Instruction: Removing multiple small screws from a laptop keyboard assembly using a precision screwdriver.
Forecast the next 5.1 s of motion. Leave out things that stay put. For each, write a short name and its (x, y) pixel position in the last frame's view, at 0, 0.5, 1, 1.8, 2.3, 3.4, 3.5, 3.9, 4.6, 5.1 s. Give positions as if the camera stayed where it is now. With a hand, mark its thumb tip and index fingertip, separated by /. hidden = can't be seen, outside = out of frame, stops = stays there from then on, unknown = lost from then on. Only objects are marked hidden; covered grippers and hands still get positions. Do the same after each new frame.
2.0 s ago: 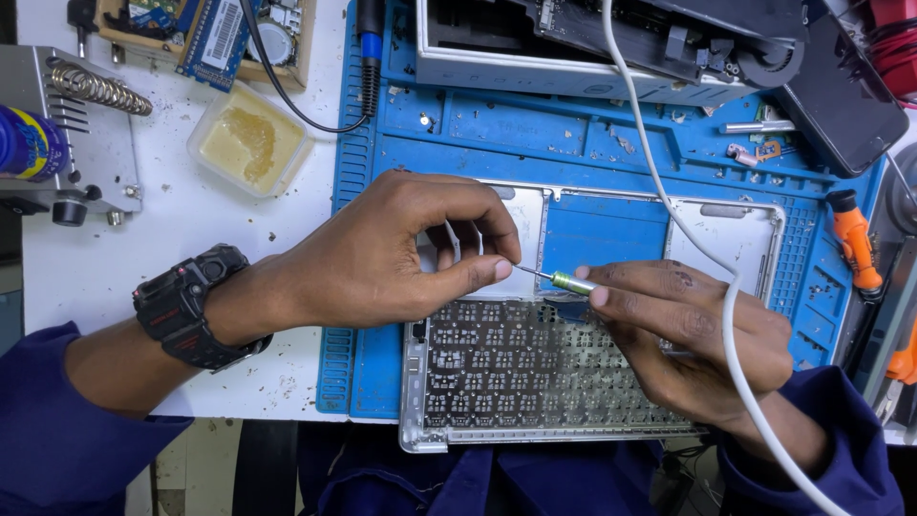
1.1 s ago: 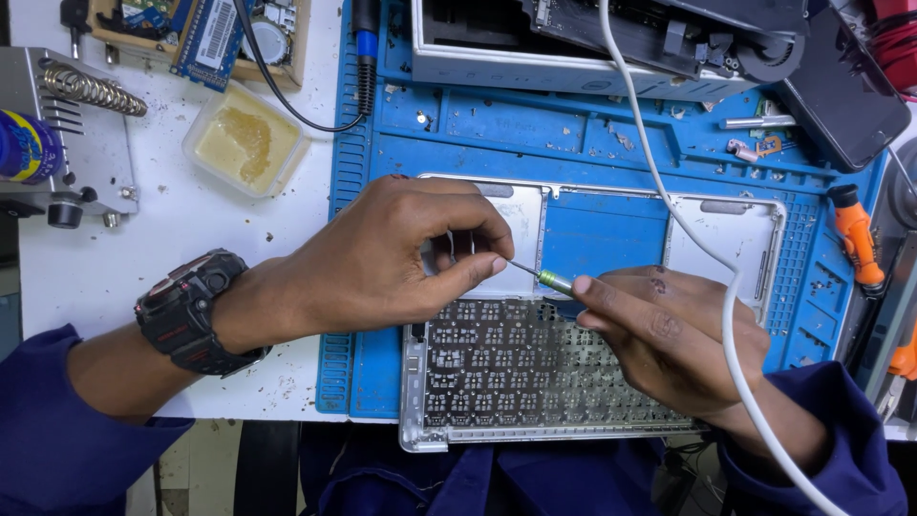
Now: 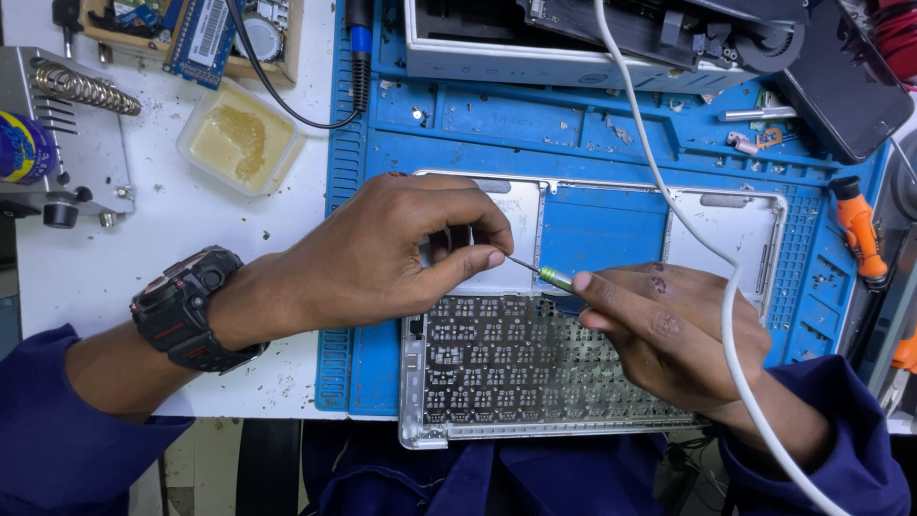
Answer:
green precision screwdriver: (559, 280) (559, 281) (550, 280) (558, 282) (504, 437) (445, 406) (445, 406) (451, 406) (460, 405) (452, 405)
left hand: (502, 258)/(505, 260) (501, 261)/(504, 260) (501, 259)/(504, 258) (497, 262)/(514, 247) (465, 389)/(503, 351) (462, 386)/(488, 351) (463, 385)/(490, 350) (462, 376)/(494, 353) (456, 373)/(494, 352) (463, 370)/(500, 344)
right hand: (580, 308)/(582, 280) (583, 304)/(580, 280) (588, 298)/(571, 280) (592, 294)/(575, 287) (509, 464)/(514, 457) (455, 456)/(450, 422) (455, 455)/(447, 423) (453, 446)/(468, 417) (478, 441)/(470, 401) (445, 432)/(487, 423)

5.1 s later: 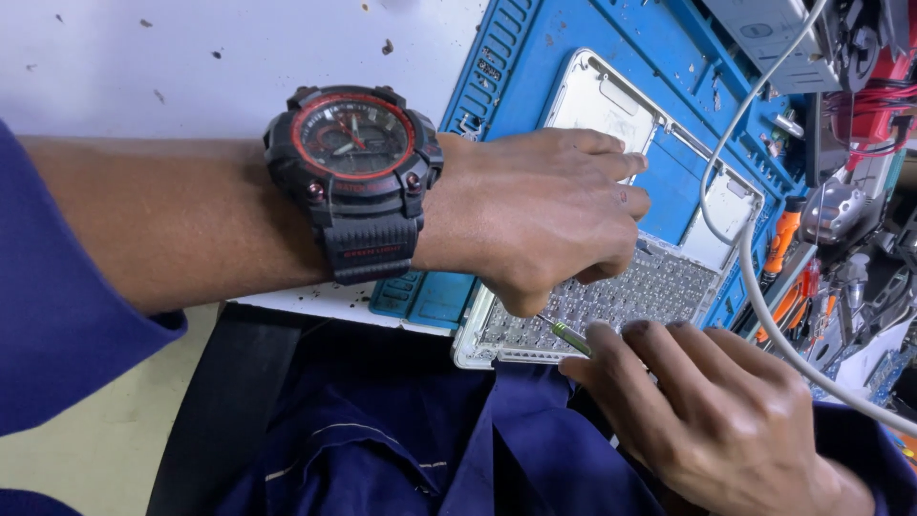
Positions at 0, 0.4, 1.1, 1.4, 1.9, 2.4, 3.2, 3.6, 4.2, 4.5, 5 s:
green precision screwdriver: (570, 337) (573, 334) (570, 335) (617, 334) (775, 220) (693, 194) (597, 137) (586, 122) (573, 118) (589, 124) (662, 204)
left hand: (524, 303)/(573, 283) (526, 299)/(568, 283) (529, 307)/(570, 283) (534, 305)/(581, 276) (728, 37)/(764, 30) outside outside outside outside outside (620, 115)/(613, 96)
right hand: (564, 364)/(617, 358) (560, 352)/(643, 397) (577, 377)/(594, 349) (638, 373)/(639, 334) (757, 241)/(774, 237) (703, 232)/(707, 209) (647, 195)/(585, 159) (642, 185)/(572, 139) (626, 184)/(562, 135) (650, 177)/(584, 146) (710, 242)/(657, 218)

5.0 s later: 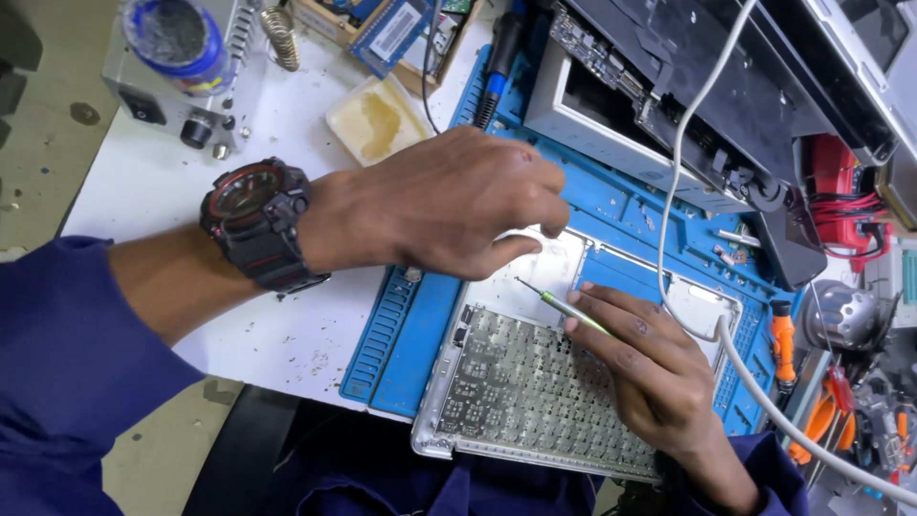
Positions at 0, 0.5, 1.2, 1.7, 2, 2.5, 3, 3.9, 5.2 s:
green precision screwdriver: (572, 311) (583, 305) (589, 305) (591, 309) (591, 311) (619, 314) (605, 314) stops
left hand: (534, 245)/(524, 233) (512, 264)/(493, 264) (522, 271)/(494, 269) (540, 277)/(517, 270) (540, 277)/(508, 271) (544, 276)/(553, 256) (543, 286)/(553, 280) (552, 284)/(562, 286) (577, 283)/(588, 276)
right hand: (614, 342)/(570, 323) (624, 340)/(580, 314) (633, 349)/(586, 316) (628, 348)/(586, 319) (625, 346)/(590, 323) (667, 340)/(620, 325) (662, 344)/(615, 325) (658, 346)/(615, 327) (619, 334)/(629, 306)

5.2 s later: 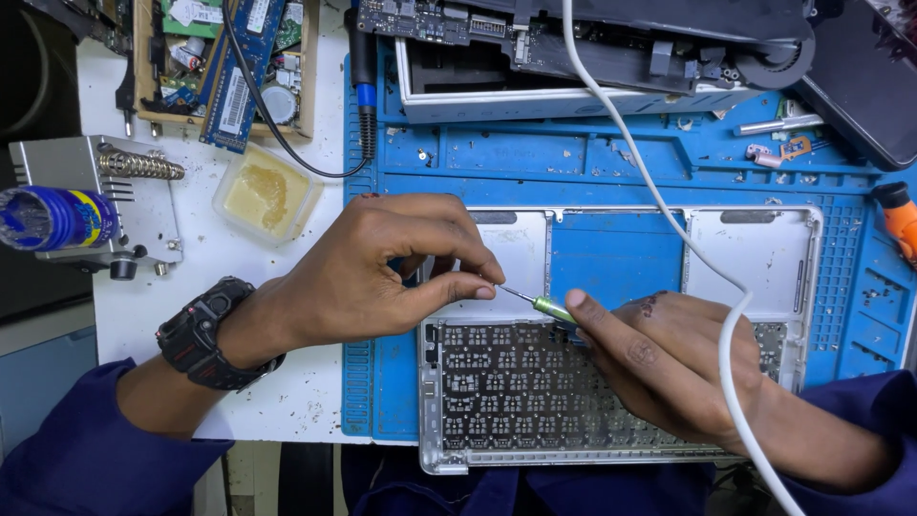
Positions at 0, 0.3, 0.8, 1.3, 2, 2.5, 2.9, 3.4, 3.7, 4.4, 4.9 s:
green precision screwdriver: (556, 311) (552, 311) (549, 311) (548, 310) (555, 313) (542, 452) (588, 482) (522, 435) (516, 435) (509, 436) (523, 433)
left hand: (495, 292)/(504, 281) (495, 288)/(505, 284) (491, 289)/(501, 282) (494, 291)/(503, 282) (490, 296)/(508, 260) (492, 348)/(511, 342) (500, 392)/(461, 388) (503, 397)/(465, 398) (508, 404)/(485, 403) (511, 416)/(499, 409) (510, 415)/(490, 411)
right hand: (594, 323)/(578, 295) (593, 321)/(575, 295) (587, 321)/(569, 295) (585, 320)/(570, 292) (585, 328)/(573, 291) (581, 481)/(558, 435) (615, 509)/(601, 500) (542, 480)/(532, 451) (537, 482)/(527, 451) (522, 487)/(514, 451) (539, 471)/(533, 431)

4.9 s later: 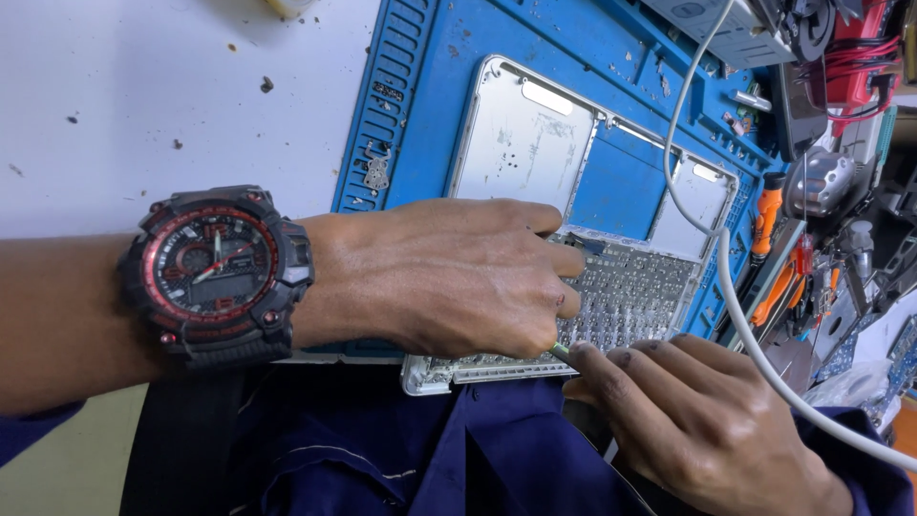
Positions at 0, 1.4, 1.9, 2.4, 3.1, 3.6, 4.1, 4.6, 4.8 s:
green precision screwdriver: (562, 353) (567, 363) (566, 361) (564, 360) (569, 358) (605, 366) (668, 210) (624, 180) (620, 179)
left hand: (516, 337)/(490, 333) (525, 337)/(491, 336) (526, 338)/(500, 334) (525, 337)/(502, 338) (521, 333)/(499, 335) (575, 301)/(508, 293) (607, 78)/(627, 88) (575, 77)/(586, 93) (573, 81)/(585, 92)
right hand: (582, 390)/(578, 350) (603, 406)/(590, 375) (614, 403)/(587, 365) (594, 396)/(586, 369) (583, 403)/(593, 367) (614, 405)/(626, 365) (654, 225)/(662, 209) (615, 191)/(611, 176) (611, 190)/(609, 176)

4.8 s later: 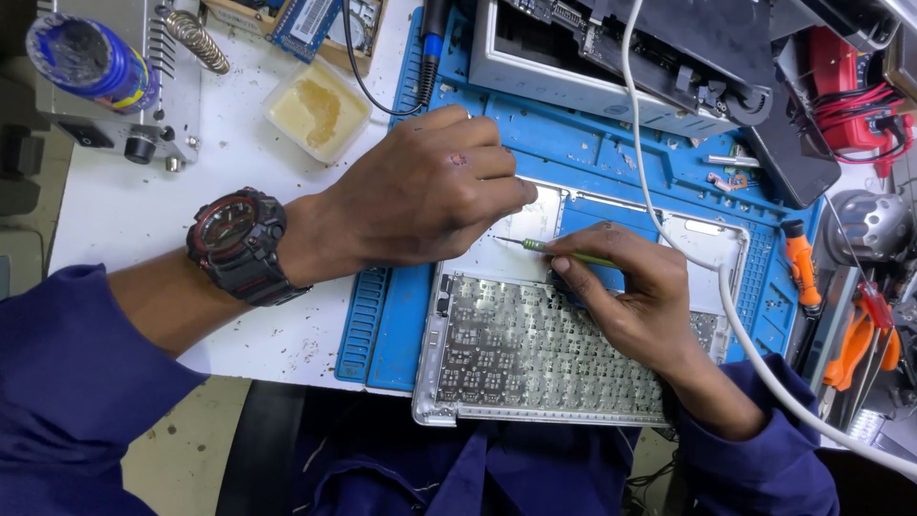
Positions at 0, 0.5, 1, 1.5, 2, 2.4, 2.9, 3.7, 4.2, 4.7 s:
green precision screwdriver: (560, 251) (597, 256) (619, 270) (605, 269) (602, 269) (600, 267) (603, 270) (588, 273) (579, 272) (581, 270)
left hand: (502, 190)/(519, 194) (531, 219)/(539, 213) (547, 257)/(565, 232) (546, 262)/(555, 250) (546, 253)/(549, 250) (545, 259)/(556, 250) (545, 258)/(551, 246) (543, 257)/(547, 245) (544, 251)/(545, 242) (536, 248)/(577, 187)
right hand: (554, 260)/(551, 249) (595, 265)/(593, 253) (629, 284)/(640, 289) (612, 289)/(620, 285) (611, 293)/(616, 287) (606, 290)/(613, 284) (616, 295)/(623, 278) (603, 297)/(610, 271) stops

